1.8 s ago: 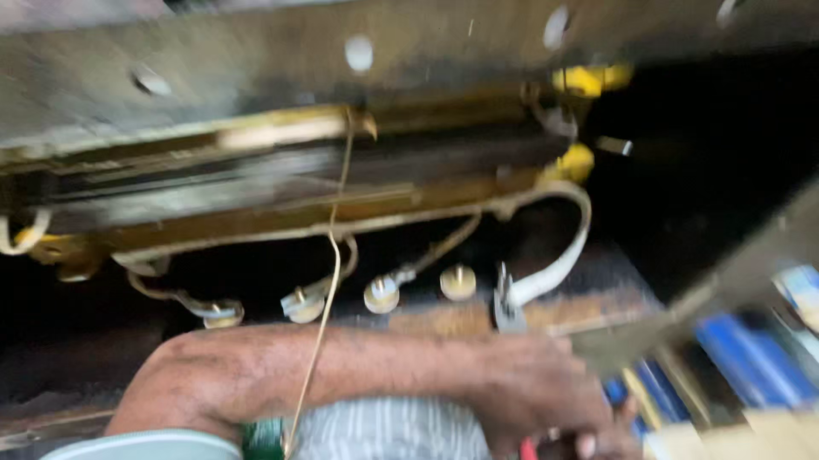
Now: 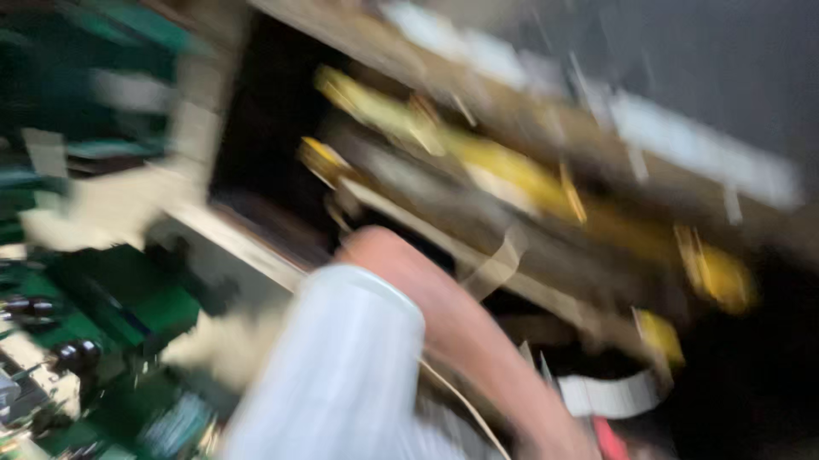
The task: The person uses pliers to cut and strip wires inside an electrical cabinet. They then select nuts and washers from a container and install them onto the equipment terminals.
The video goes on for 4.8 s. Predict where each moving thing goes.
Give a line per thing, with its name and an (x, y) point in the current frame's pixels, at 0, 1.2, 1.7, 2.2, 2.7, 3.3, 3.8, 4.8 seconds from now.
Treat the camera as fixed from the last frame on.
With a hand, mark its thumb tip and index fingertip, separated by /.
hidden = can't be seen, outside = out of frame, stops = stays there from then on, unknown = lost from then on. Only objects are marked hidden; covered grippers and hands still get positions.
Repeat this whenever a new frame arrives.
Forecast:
red-handled pliers: (609, 438) (654, 448) (772, 439) outside (712, 428) (699, 402) (627, 296) (526, 293)
white insulated lead wire: (608, 396) hidden hidden (617, 326) (602, 354) (587, 373) (559, 344) (648, 367)
right hand: (682, 419)/(672, 401) outside (792, 454)/(745, 421) outside outside/(784, 383) (692, 415)/(718, 353) (601, 307)/(626, 287) (518, 315)/(532, 275)

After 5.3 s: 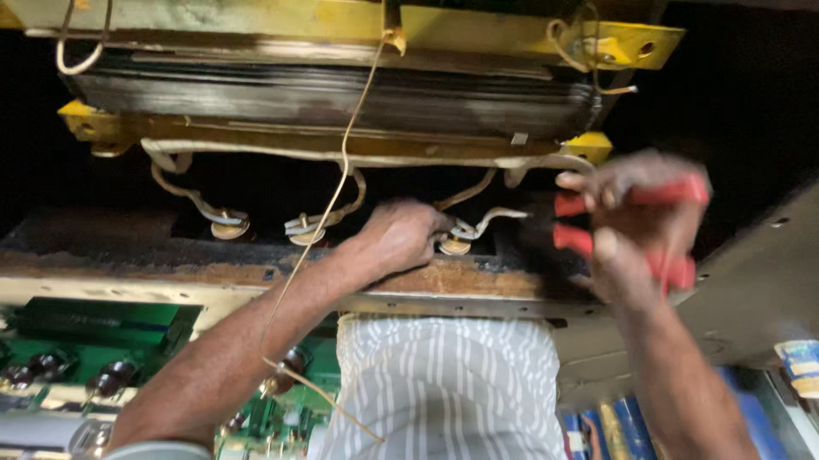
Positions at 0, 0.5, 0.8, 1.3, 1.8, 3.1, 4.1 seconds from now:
red-handled pliers: (612, 224) (443, 127) (446, 176) (513, 146) (528, 137) (475, 158) (423, 226)
white insulated lead wire: (502, 213) (479, 220) (565, 205) (488, 221) (498, 223) (481, 235) (555, 220)
left hand: (437, 240)/(448, 231) (436, 236)/(460, 229) (429, 237)/(429, 227) (434, 229)/(442, 219) (437, 249)/(436, 235) (443, 235)/(441, 226) (448, 254)/(469, 227)
right hand: (564, 232)/(598, 173) (431, 172)/(434, 112) (437, 208)/(450, 171) (484, 182)/(496, 144) (499, 177)/(516, 142) (470, 186)/(481, 148) (416, 242)/(426, 183)

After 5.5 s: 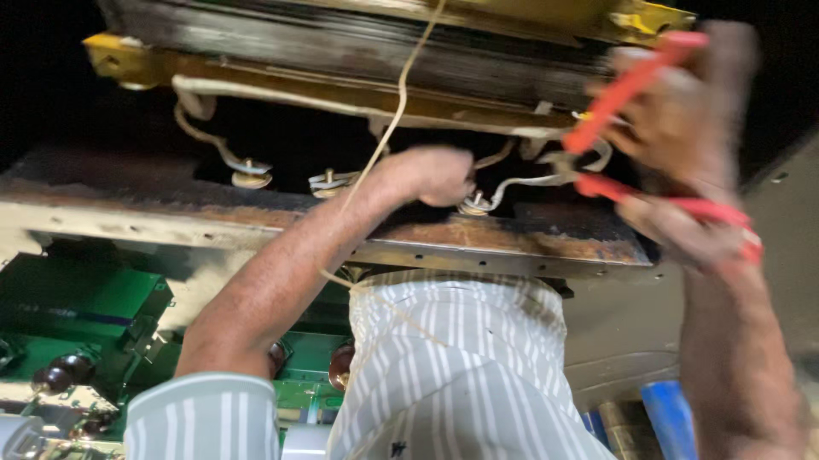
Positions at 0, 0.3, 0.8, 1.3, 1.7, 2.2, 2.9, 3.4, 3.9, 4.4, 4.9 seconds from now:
red-handled pliers: (627, 151) (712, 286) (515, 415) (356, 412) (343, 398) (360, 391) hidden hidden hidden hidden hidden
left hand: (469, 189)/(455, 189) (444, 158)/(438, 130) (495, 390)/(442, 365) (390, 415)/(359, 416) (356, 394)/(350, 400) (357, 384)/(347, 386) (134, 372)/(130, 379) outside outside outside outside
right hand: (621, 208)/(714, 52) (697, 347)/(817, 261) outside/(498, 425) (432, 334)/(403, 303) (359, 351)/(326, 346) (340, 318)/(299, 303) (20, 348)/outside outside outside outside outside

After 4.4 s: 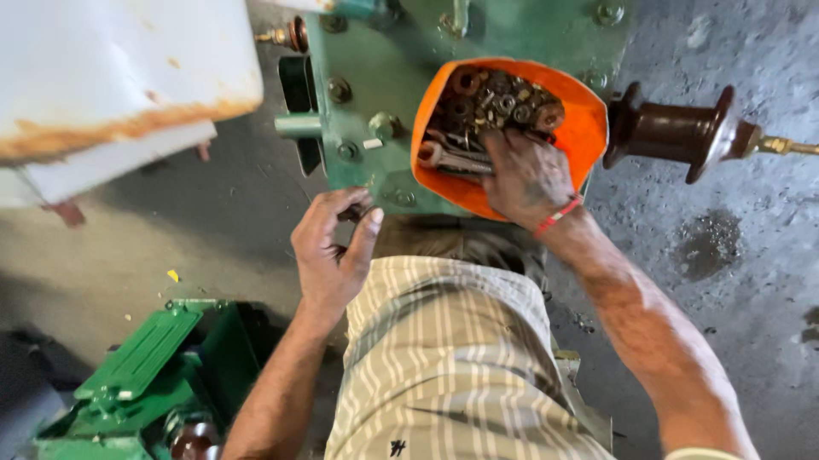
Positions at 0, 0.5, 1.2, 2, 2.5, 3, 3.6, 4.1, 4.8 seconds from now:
handful of steel washers: hidden hidden (521, 191) (420, 242) (392, 219) (387, 214) (410, 200) (420, 195) (419, 230)
black washer: hidden hidden hidden hidden hidden hidden (521, 181) (552, 214) hidden
left hand: (377, 212)/(364, 193) (376, 193)/(367, 171) (480, 203)/(490, 168) (417, 218)/(439, 216) (398, 225)/(397, 185) (383, 206)/(401, 192) (407, 189)/(427, 178) (418, 193)/(437, 176) (419, 225)/(423, 211)
right hand: (484, 180)/(488, 142) (509, 127)/(522, 108) (540, 201)/(521, 199) (461, 228)/(465, 216) (497, 120)/(507, 103) (476, 103)/(491, 70) (544, 174)/(526, 160) (599, 190)/(572, 181) (478, 158)/(482, 118)

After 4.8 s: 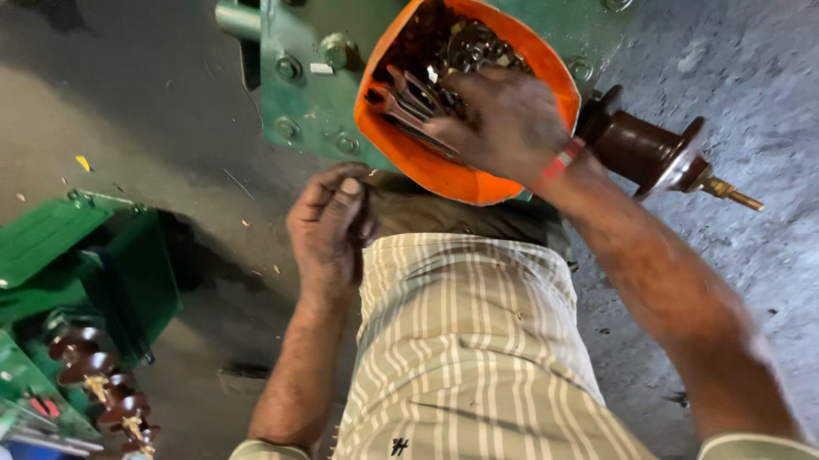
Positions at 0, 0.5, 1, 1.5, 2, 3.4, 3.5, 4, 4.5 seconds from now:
bunch of steel wrenches: (416, 109) (428, 105) (412, 105) (489, 64) outside outside stops
handful of steel washers: (353, 192) (345, 184) (293, 169) (336, 220) (389, 253) (411, 218) (399, 227) (413, 232) (413, 237)
left hand: (353, 186)/(363, 171) (343, 182)/(350, 167) (287, 166)/(295, 151) (330, 218)/(335, 201) (383, 252)/(384, 235) (405, 221)/(408, 203) (397, 230)/(399, 211) (408, 231)/(408, 215) (410, 238)/(410, 221)
right hand: (438, 128)/(454, 84) (475, 92)/(488, 82) (450, 115)/(451, 80) (499, 89)/(513, 52) outside (454, 94)/(424, 86) (491, 84)/(469, 78) (498, 91)/(488, 76) (461, 64)/(448, 42)

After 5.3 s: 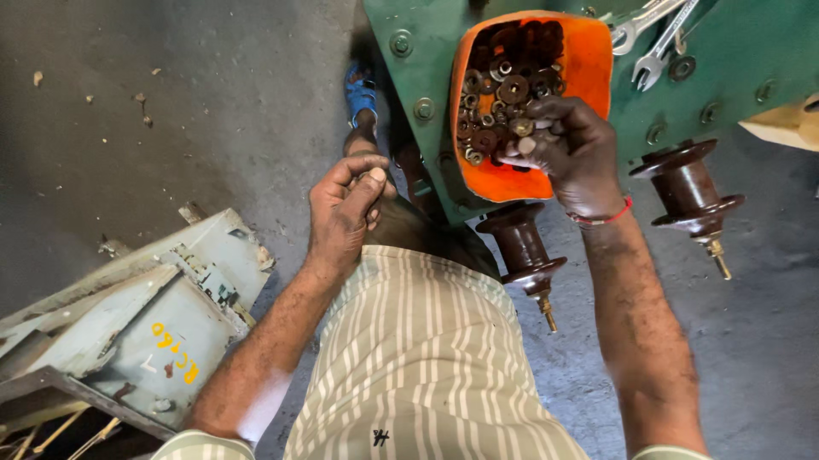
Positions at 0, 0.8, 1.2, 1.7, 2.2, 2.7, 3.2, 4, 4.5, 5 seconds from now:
handful of steel washers: (377, 176) (365, 160) (336, 95) (338, 48) (325, 33) (334, 50) (343, 48) (337, 56) (340, 61) (347, 74)
small brass nut: (521, 126) hidden hidden hidden hidden hidden (567, 194) (538, 160) (583, 220) hidden
left hand: (377, 174)/(385, 163) (364, 155)/(373, 148) (337, 89)/(348, 87) (339, 44)/(351, 45) (328, 28)/(339, 31) (337, 44)/(346, 48) (347, 44)/(355, 45) (342, 50)/(349, 52) (345, 59)/(353, 59) (350, 71)/(358, 73)
right hand: (531, 140)/(536, 112) (518, 165)/(531, 145) (485, 144)/(490, 132) (484, 156)/(492, 153) (490, 153)/(499, 148) (496, 140)/(506, 133) (557, 184)/(558, 174) (501, 139)/(513, 125) (552, 178)/(565, 172) (528, 155)/(525, 152)

